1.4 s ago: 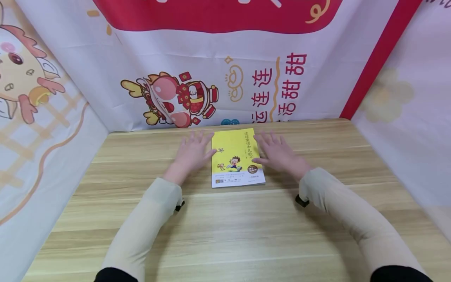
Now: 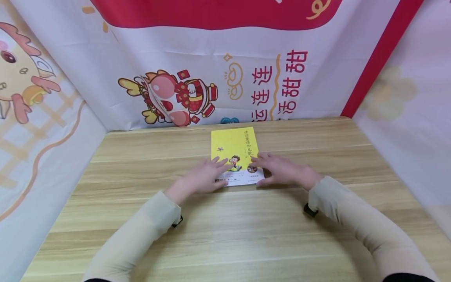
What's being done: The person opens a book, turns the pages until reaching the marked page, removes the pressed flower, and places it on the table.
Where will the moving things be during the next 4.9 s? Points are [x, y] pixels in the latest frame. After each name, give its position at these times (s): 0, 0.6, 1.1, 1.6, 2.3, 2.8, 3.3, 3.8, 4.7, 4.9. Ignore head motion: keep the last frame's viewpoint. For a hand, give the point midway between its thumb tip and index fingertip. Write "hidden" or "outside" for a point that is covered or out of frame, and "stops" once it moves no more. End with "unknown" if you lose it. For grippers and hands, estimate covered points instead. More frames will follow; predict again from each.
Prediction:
right hand: [248, 175] [249, 177] [250, 177] [251, 178] [255, 174] [253, 173] [252, 163] [255, 154] [247, 146] [245, 145]

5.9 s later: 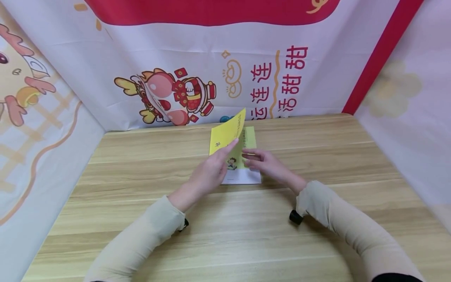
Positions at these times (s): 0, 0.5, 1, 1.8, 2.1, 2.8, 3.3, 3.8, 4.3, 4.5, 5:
yellow children's book: [233, 154] [231, 153] [223, 151] [214, 151] stops
left hand: [229, 151] [219, 150] [206, 153] [200, 159] [200, 161] [205, 169] [206, 170] unknown
right hand: [241, 156] [239, 171] [239, 174] [240, 177] [241, 178] [248, 178] [249, 176] [251, 175] stops

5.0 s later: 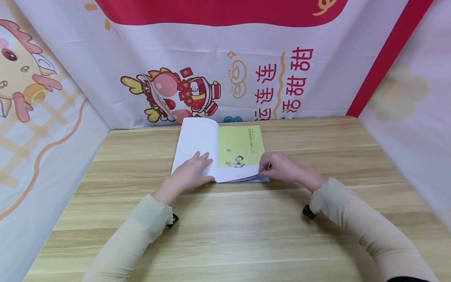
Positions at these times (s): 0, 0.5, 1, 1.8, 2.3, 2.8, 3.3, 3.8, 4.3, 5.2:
right hand: [257, 174] [256, 172] [247, 168] [255, 157] [250, 153] [241, 153] [243, 154] [246, 161] [247, 162] [247, 166]

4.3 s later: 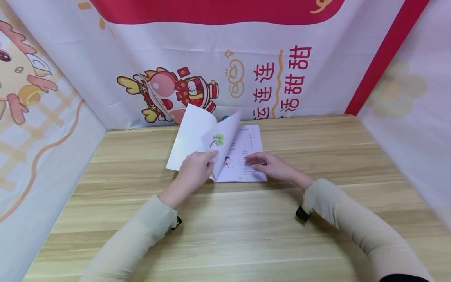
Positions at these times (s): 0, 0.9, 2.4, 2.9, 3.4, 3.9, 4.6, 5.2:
left hand: [213, 156] [203, 162] stops
right hand: [245, 162] [245, 166] [251, 178] [252, 171] [252, 157] [254, 146] [255, 141] [238, 144]

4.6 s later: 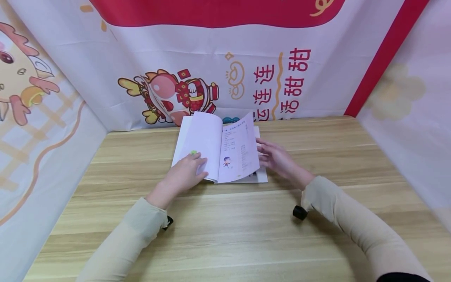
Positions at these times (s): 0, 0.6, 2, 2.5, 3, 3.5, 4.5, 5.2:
left hand: [204, 166] [204, 164] [183, 143] [187, 141] [203, 151] [205, 155] [203, 159] unknown
right hand: [255, 142] [238, 145] [210, 167] [206, 172] [206, 172] [213, 173] [245, 176] [247, 175]

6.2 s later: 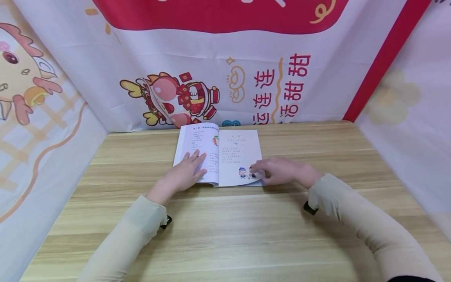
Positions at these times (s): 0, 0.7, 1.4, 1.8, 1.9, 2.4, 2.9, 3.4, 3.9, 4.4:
right hand: [252, 176] [252, 157] [249, 144] [247, 140] [247, 140] [250, 143] [255, 148] [256, 150] [255, 150] [253, 143]

